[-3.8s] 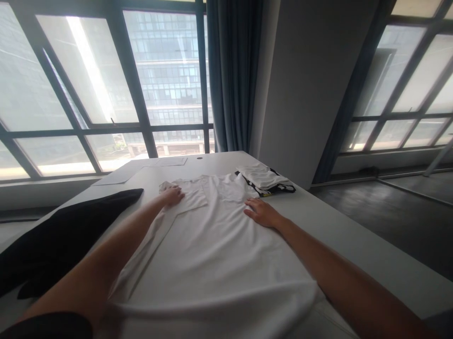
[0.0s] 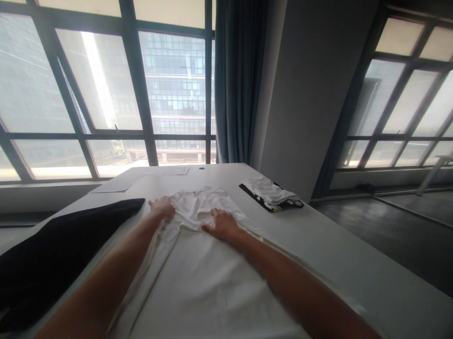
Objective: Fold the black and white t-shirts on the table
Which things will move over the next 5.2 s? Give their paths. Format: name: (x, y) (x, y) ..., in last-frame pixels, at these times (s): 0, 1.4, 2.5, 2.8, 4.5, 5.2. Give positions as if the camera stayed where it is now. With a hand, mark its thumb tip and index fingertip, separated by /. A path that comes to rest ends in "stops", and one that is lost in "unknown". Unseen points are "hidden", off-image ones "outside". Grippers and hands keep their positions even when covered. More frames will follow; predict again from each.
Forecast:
white t-shirt: (198, 254) (205, 254) (196, 246) (197, 233) (211, 237) (206, 245)
left hand: (177, 207)/(173, 200) (193, 214)/(189, 207) (190, 221)/(184, 207) (186, 211)/(186, 205) (170, 290)/(172, 277) (182, 273)/(187, 264)
right hand: (202, 227)/(209, 212) (215, 221)/(217, 212) (206, 209)/(205, 204) (205, 199)/(206, 195) (280, 248)/(278, 242) (238, 265)/(238, 257)

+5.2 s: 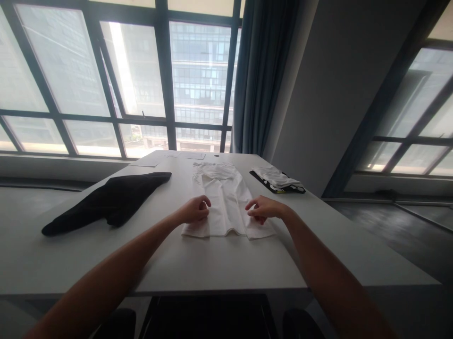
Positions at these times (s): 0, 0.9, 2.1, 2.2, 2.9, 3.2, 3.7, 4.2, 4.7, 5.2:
left hand: (206, 213)/(209, 209) (185, 234)/(184, 229) (204, 213)/(201, 202) (205, 213)/(201, 202) (202, 226)/(205, 208) (181, 223)/(192, 216) (192, 216)/(197, 216) (188, 190)/(187, 196) (189, 193)/(186, 197) (184, 197)/(180, 189)
right hand: (244, 214)/(244, 213) (241, 225)/(249, 226) (249, 205)/(249, 198) (250, 204)/(249, 199) (243, 210)/(243, 206) (264, 215)/(255, 209) (250, 207)/(247, 207) (250, 191)/(248, 194) (246, 196)/(247, 194) (249, 196)/(251, 193)

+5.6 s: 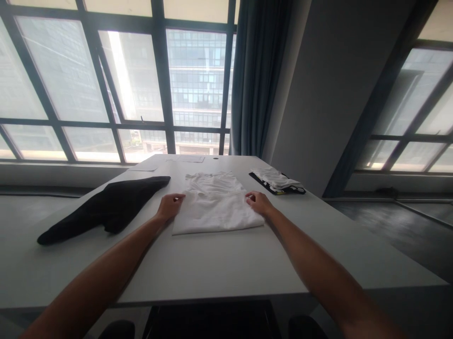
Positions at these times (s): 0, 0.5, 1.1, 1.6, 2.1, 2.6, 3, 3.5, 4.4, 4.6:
left hand: (182, 198)/(184, 196) (186, 209)/(185, 204) (186, 212)/(187, 207) (181, 226)/(185, 220) (180, 227)/(184, 222) (183, 226)/(184, 224) (180, 228)/(182, 225) (187, 218)/(180, 222) (184, 202)/(184, 199) (198, 205)/(197, 198)
right hand: (247, 200)/(246, 197) (250, 205)/(252, 201) (252, 201)/(251, 195) (257, 219)/(251, 207) (262, 214)/(254, 204) (263, 214)/(255, 207) (266, 219)/(265, 213) (259, 216)/(265, 213) (250, 196)/(250, 191) (238, 202)/(240, 191)

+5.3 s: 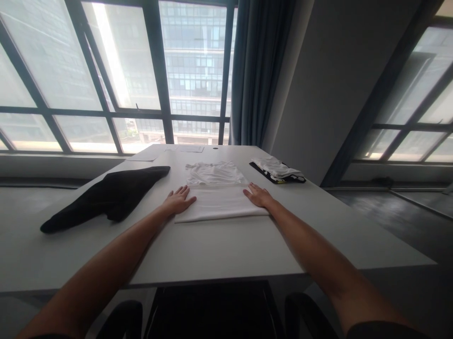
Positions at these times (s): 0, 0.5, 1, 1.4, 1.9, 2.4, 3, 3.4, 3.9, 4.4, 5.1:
white t-shirt: (218, 192) (218, 191) (218, 189) (223, 179) (220, 179) (215, 189) (217, 193) (216, 190) (215, 193) (216, 194) (283, 207)
left hand: (195, 197)/(190, 188) (187, 226)/(193, 202) (183, 214)/(187, 209) (184, 189)/(182, 193) (179, 160)/(175, 164) (193, 181)/(189, 176) (198, 190)/(192, 184) (211, 194)/(209, 186) (209, 197)/(204, 189) (184, 190)/(179, 185) (179, 190)/(174, 189)

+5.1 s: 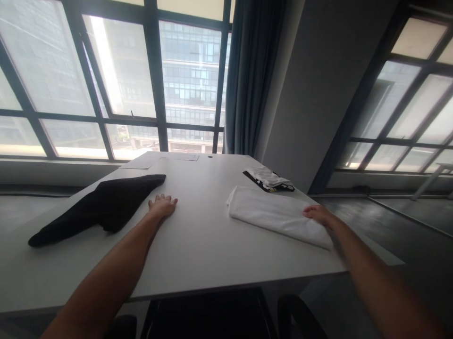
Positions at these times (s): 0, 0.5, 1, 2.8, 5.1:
white t-shirt: (275, 215) (311, 226) hidden (291, 201) (291, 201)
black t-shirt: (105, 204) (105, 204) (105, 204) (196, 197) (218, 168)
left hand: (175, 199)/(170, 198) (177, 199)/(170, 198) (178, 199)/(170, 197) (196, 185)/(196, 185) (158, 175)/(159, 169)
right hand: (303, 213)/(301, 214) (307, 225)/(310, 216) unknown

